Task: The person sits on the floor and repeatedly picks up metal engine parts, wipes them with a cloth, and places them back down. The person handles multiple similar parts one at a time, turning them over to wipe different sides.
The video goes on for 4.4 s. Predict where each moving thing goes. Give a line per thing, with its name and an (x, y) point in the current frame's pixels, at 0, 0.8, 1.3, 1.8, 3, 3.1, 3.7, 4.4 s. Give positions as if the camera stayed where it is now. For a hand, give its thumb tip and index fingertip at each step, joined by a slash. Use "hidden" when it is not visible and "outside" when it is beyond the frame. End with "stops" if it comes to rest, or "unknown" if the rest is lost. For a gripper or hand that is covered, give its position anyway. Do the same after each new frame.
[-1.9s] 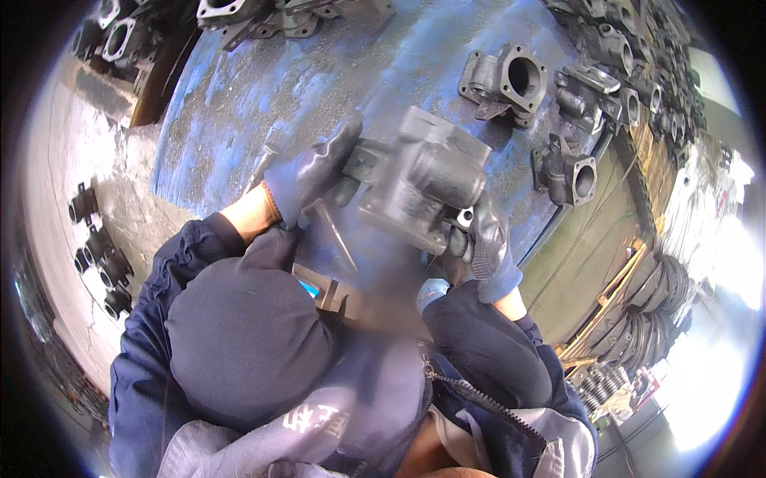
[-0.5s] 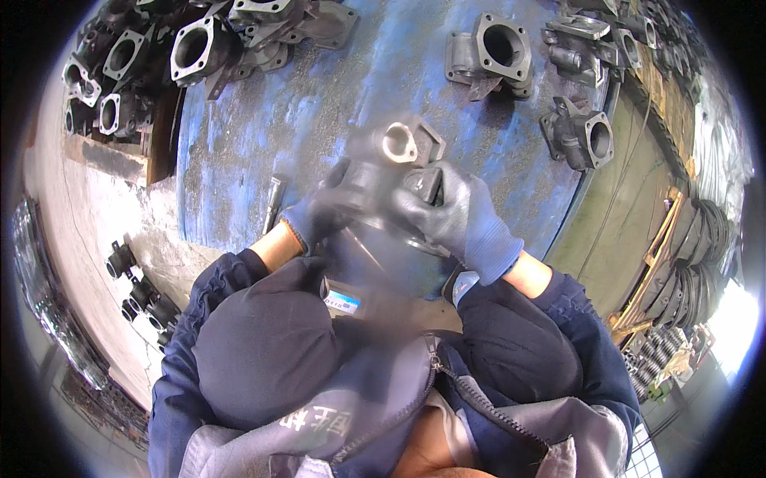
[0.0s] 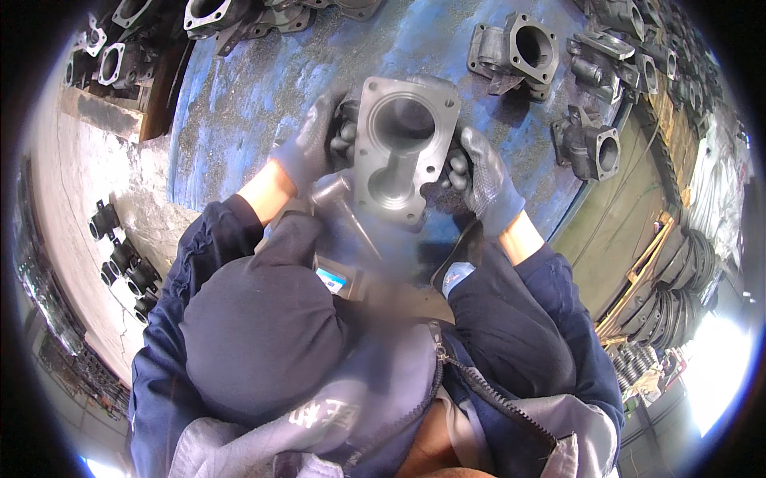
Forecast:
gray cast metal engine housing: (401, 149) (368, 98) (354, 86) (352, 85) (373, 95) stops
small metal hammer: (351, 216) (351, 216) (342, 208) (366, 196) (323, 103) (325, 99) (340, 109) (331, 114)
left hand: (340, 88)/(356, 113) (358, 109)/(347, 90) (311, 91)/(325, 87) (322, 98)/(329, 92) (345, 103)/(352, 94) stops
right hand: (466, 127)/(444, 135) (414, 174)/(416, 176) (361, 237)/(373, 230) (401, 212)/(406, 207) (409, 114)/(395, 137) (411, 115)/(396, 135) (400, 123)/(390, 131) (416, 105)/(400, 139)

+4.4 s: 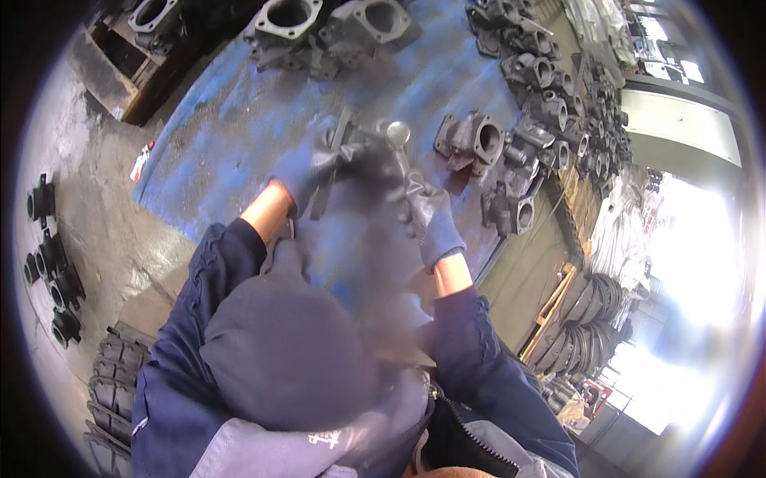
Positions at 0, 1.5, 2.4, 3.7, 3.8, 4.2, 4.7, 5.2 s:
gray cast metal engine housing: (364, 153) (372, 153) (368, 155) (367, 156) (364, 160) (354, 177) (352, 173) (354, 150)
small metal hammer: (402, 160) (422, 138) (414, 150) (409, 152) (425, 162) (378, 225) (361, 225) (361, 225)
left hand: (350, 154)/(347, 145) (355, 151)/(358, 142) (355, 153)/(354, 140) (352, 159)/(352, 141) (345, 164)/(344, 146) (326, 182)/(332, 165) (331, 176)/(332, 158) (344, 146)/(337, 143)
right hand: (417, 169)/(398, 192) (426, 161)/(411, 173) (425, 158)/(411, 180) (427, 166)/(410, 176) (424, 184)/(413, 189) (389, 236)/(388, 239) (411, 159)/(412, 154) (377, 150)/(376, 146)

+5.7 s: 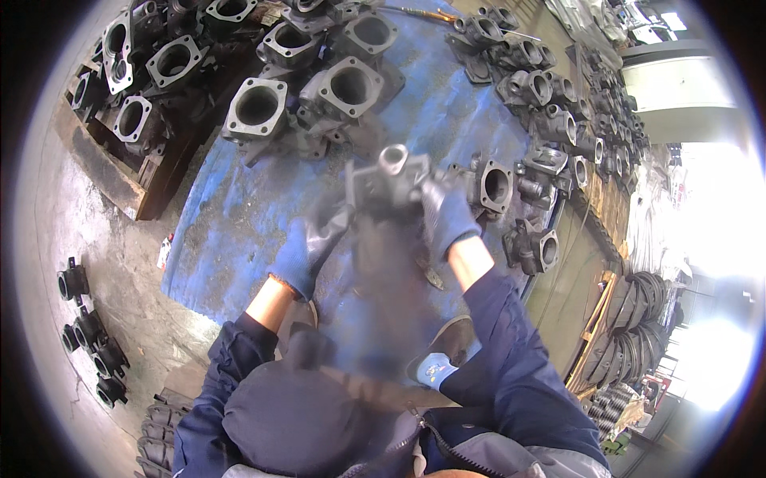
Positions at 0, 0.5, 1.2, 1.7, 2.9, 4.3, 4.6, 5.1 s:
gray cast metal engine housing: (387, 185) (418, 70) (422, 83) stops
gray cast metal engine housing: (483, 188) (483, 188) (483, 189) (472, 190) (343, 229) (362, 242) (370, 256) (385, 269)
left hand: (341, 221)/(336, 200) (355, 241)/(357, 232) (351, 252)/(351, 245) (349, 251)/(348, 249) (255, 213)/(259, 204) (318, 229)/(312, 241) (322, 245)/(321, 260) (340, 278)/(339, 283)
right hand: (418, 181)/(413, 173) (434, 69)/(431, 65) (469, 171)/(475, 180) (463, 181)/(470, 183) (342, 243)/(347, 227) (410, 225)/(401, 227) (429, 239)/(421, 238) (439, 254)/(439, 254)

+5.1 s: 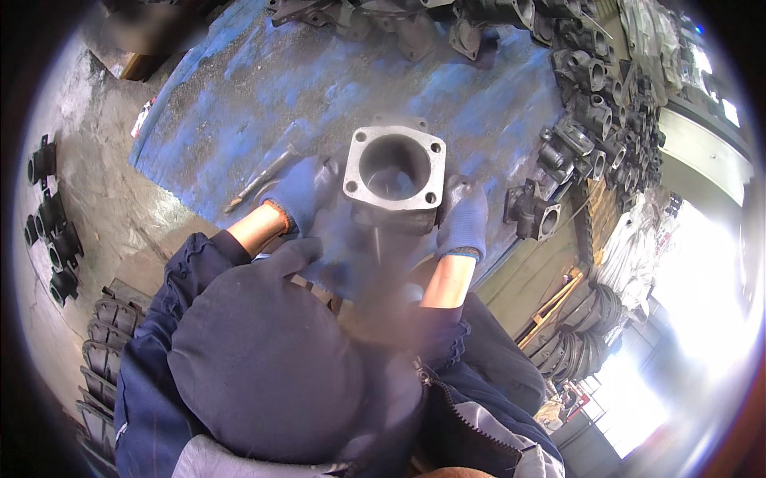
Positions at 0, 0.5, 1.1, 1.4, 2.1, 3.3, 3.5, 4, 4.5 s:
gray cast metal engine housing: (395, 177) (400, 179) (403, 163) (375, 139) (330, 142) (364, 132) (376, 152) (367, 143) (358, 120)
left hand: (337, 175)/(331, 180) (351, 158)/(337, 185) (340, 121)/(348, 154) (315, 119)/(324, 116) (311, 134)/(316, 119) (301, 95)/(322, 115) (318, 80)/(324, 128) (358, 101)/(345, 77) (349, 154)/(350, 107)
right hand: (449, 182)/(446, 182) (446, 176)/(449, 176) (441, 167)/(452, 160) (425, 169)/(426, 133) (337, 180)/(377, 154) (404, 155)/(406, 150) (445, 154)/(427, 151) (421, 152)/(414, 154) (409, 154)/(387, 149)

